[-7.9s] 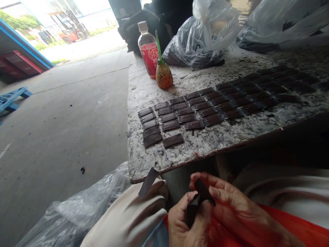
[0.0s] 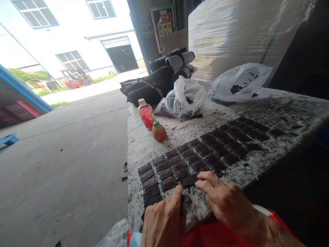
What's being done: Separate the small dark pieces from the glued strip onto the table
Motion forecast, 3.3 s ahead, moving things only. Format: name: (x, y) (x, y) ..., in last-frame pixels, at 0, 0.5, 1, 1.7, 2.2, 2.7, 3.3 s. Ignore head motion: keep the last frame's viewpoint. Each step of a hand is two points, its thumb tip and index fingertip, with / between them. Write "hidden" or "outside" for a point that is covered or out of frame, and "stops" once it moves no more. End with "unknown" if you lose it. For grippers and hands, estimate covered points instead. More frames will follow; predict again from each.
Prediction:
bunch of small dark strips: (184, 204) (188, 208) (193, 213) (192, 234) outside outside outside
right hand: (211, 189)/(195, 184) (202, 222)/(198, 221) (208, 202)/(201, 204) (199, 211)/(206, 229) (204, 233)/outside (202, 240)/outside outside

